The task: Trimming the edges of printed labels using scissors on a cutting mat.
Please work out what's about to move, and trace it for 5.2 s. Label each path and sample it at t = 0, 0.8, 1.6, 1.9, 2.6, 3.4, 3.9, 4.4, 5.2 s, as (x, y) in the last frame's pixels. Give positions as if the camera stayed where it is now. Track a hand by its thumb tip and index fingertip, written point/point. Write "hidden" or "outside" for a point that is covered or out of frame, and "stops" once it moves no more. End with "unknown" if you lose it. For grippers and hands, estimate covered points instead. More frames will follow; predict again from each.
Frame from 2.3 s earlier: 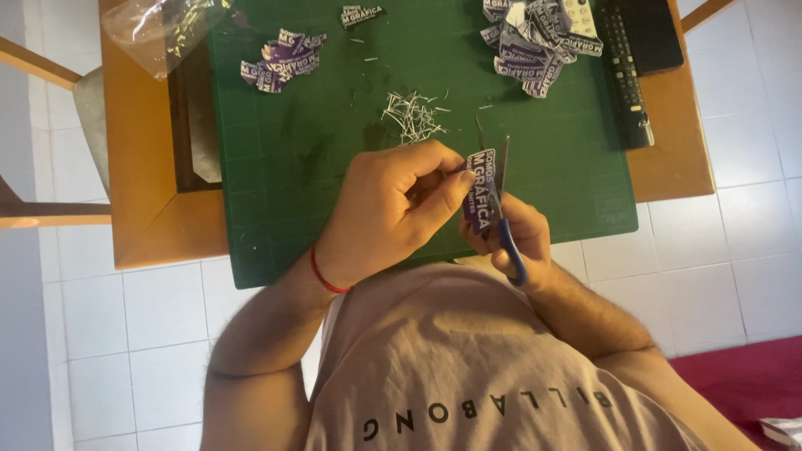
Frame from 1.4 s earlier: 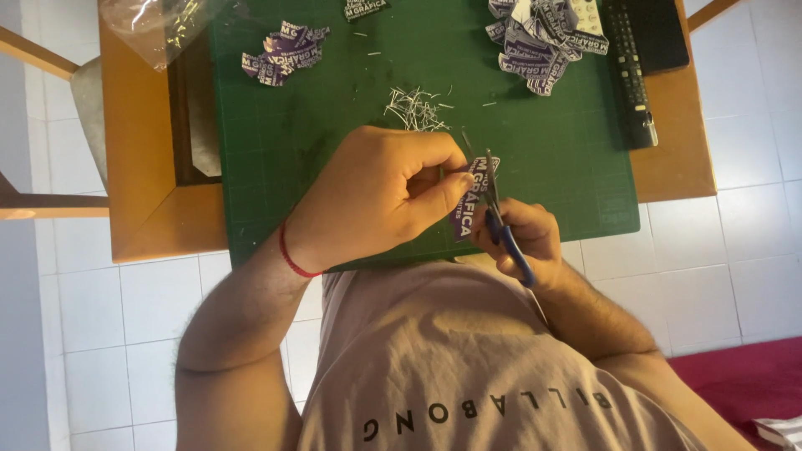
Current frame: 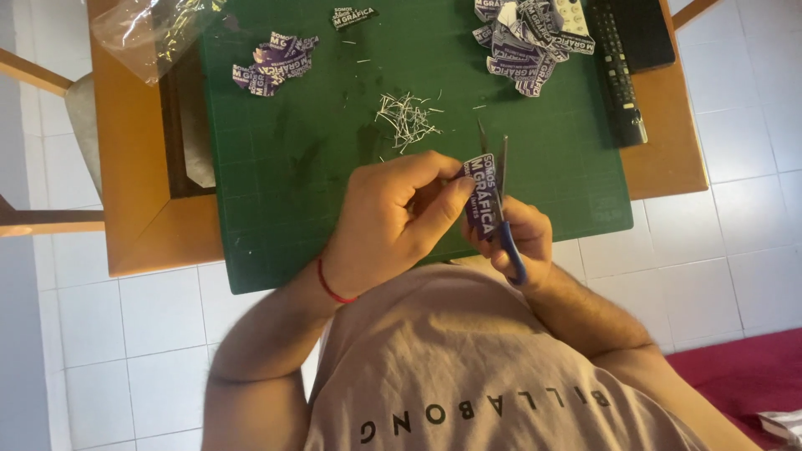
blue-handled scissors: (500, 210) (489, 217) (500, 213) (488, 216) (482, 220) (498, 212) (488, 216) (494, 217) (498, 214)
purple printed label: (481, 195) (470, 205) (484, 202) (465, 207) (461, 213) (479, 202) (463, 212) (476, 209) (482, 208)
left hand: (468, 184)/(462, 198) (461, 195)/(452, 205) (469, 192)/(463, 205) (454, 194)/(443, 209) (451, 199)/(436, 212) (464, 191)/(451, 211) (452, 196)/(446, 206) (465, 197)/(458, 214) (467, 196)/(464, 209)

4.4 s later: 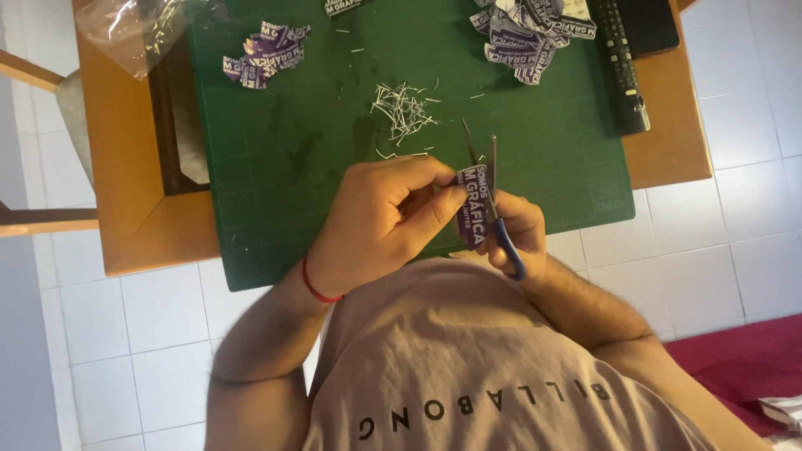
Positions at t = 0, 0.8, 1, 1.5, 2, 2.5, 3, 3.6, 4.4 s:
blue-handled scissors: (493, 210) (497, 208) (491, 208) (489, 211) (494, 207) (500, 203) (503, 190) (500, 189) (499, 185)
purple printed label: (474, 204) (480, 202) (469, 206) (469, 214) (476, 208) (486, 202) (483, 186) (481, 188) (458, 168)
left hand: (462, 192)/(455, 209) (464, 191)/(461, 203) (458, 191)/(449, 210) (458, 198)/(449, 210) (466, 195)/(455, 215) (470, 184)/(474, 200) (475, 184)/(476, 198) (477, 183)/(471, 204) (418, 153)/(446, 155)
right hand: (494, 255)/(474, 240) (491, 249)/(478, 231) (493, 250)/(473, 222) (496, 256)/(480, 236) (497, 251)/(464, 222) (487, 242)/(475, 228) (494, 236)/(484, 216) (494, 239)/(479, 216) (495, 238)/(472, 205)

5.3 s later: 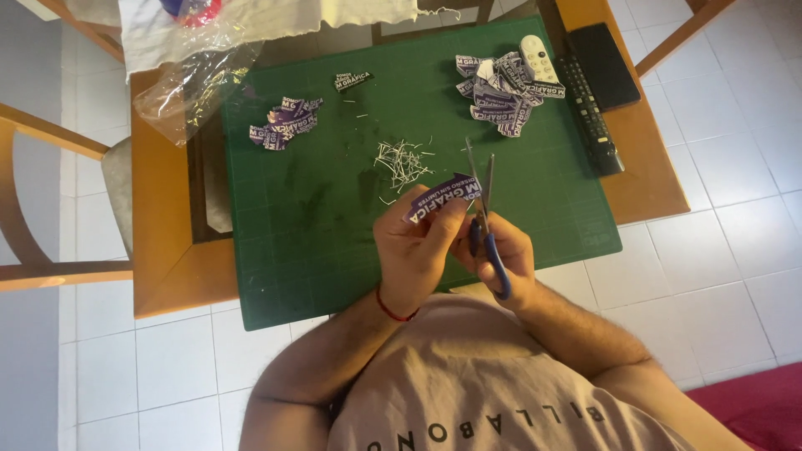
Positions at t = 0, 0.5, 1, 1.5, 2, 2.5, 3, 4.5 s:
left hand: (463, 201)/(456, 222) (454, 196)/(438, 222) (455, 202)/(436, 226) (458, 204)/(452, 227) (456, 204)/(445, 217) (447, 205)/(438, 220) (463, 204)/(459, 225) (457, 201)/(449, 208)

